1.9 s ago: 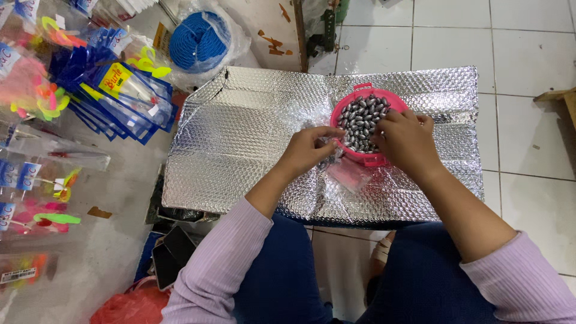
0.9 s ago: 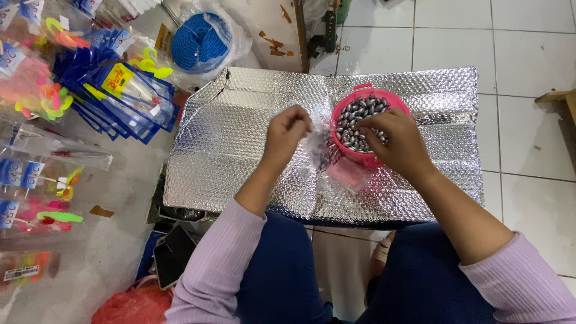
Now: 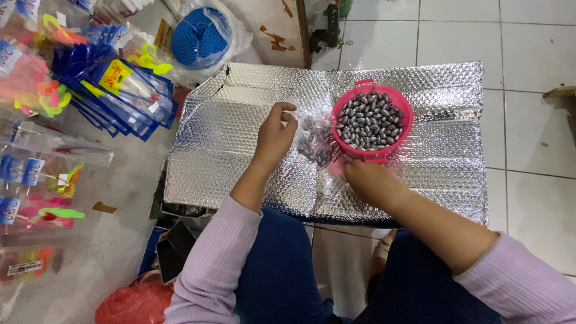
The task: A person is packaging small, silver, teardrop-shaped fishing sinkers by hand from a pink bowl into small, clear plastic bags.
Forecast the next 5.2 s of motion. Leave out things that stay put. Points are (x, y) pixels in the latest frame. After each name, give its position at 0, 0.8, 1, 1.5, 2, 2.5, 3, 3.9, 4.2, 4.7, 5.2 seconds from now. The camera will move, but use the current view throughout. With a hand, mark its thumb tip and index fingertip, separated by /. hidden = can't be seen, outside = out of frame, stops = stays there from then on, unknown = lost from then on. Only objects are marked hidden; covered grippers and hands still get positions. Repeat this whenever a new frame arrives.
small clear plastic bag: hidden hidden hidden (329, 176) (344, 144) (363, 117) (357, 111) (344, 140) (348, 141) (330, 146) (328, 148)
left hand: (294, 124)/(295, 112) (299, 126)/(303, 112) (298, 125)/(301, 111) (296, 118)/(297, 100) (341, 154)/(343, 133) (326, 131)/(328, 119) (318, 117)/(318, 111) (351, 143)/(343, 121) (349, 141)/(348, 131) (323, 141)/(331, 143) (321, 142)/(329, 151)
right hand: (355, 180)/(351, 175) (358, 177)/(336, 165) (358, 179)/(345, 173) (348, 181)/(342, 182) (356, 140)/(353, 140) (401, 106)/(395, 113) (395, 107)/(399, 97) (344, 149)/(349, 153) (359, 141)/(356, 149) (360, 134)/(359, 128) (366, 138)/(361, 111)

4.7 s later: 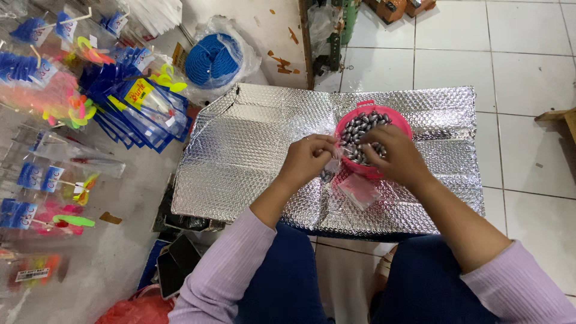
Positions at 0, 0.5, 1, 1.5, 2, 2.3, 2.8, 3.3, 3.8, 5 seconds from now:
small clear plastic bag: (334, 160) (332, 162) (330, 163) (332, 166) (333, 167) (336, 170) (335, 169) (338, 167) (339, 167) (341, 171)
left hand: (328, 155)/(335, 157) (326, 156)/(333, 165) (326, 155)/(337, 159) (327, 160)/(338, 163) (328, 161)/(340, 165) (336, 168)/(343, 165) (338, 168)/(345, 157) (346, 173)/(347, 156) (345, 177)/(348, 160) (335, 164)/(347, 157)
right hand: (363, 150)/(361, 144) (368, 154)/(363, 129) (371, 155)/(363, 130) (380, 148)/(371, 135) (382, 138)/(374, 129) (379, 141)/(385, 132) (379, 139)/(377, 131) (347, 159)/(351, 153) (344, 155)/(349, 154) (378, 141)/(380, 138)

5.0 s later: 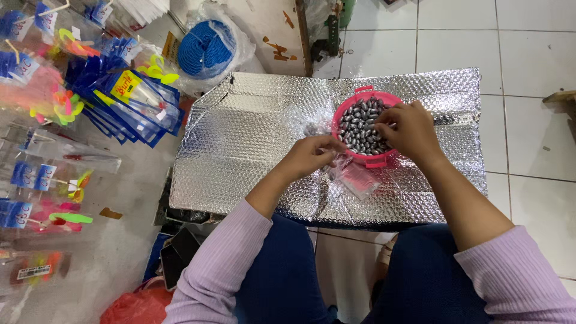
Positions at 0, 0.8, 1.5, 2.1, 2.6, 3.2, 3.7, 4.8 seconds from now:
right hand: (377, 129)/(379, 125) (348, 141)/(350, 138) (381, 115)/(384, 113) (377, 140)/(384, 133) (379, 141)/(389, 133) (342, 143)/(345, 132) (342, 142)/(345, 134) (378, 141)/(389, 137)

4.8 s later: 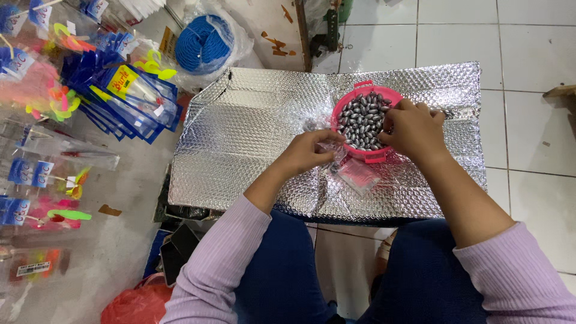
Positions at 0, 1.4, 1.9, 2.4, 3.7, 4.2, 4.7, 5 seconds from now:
right hand: (378, 137)/(389, 132) (376, 121)/(380, 116) (339, 137)/(346, 133) (376, 134)/(376, 121) (365, 137)/(369, 128) (342, 141)/(343, 128) (376, 114)/(378, 104) (376, 136)/(380, 129)

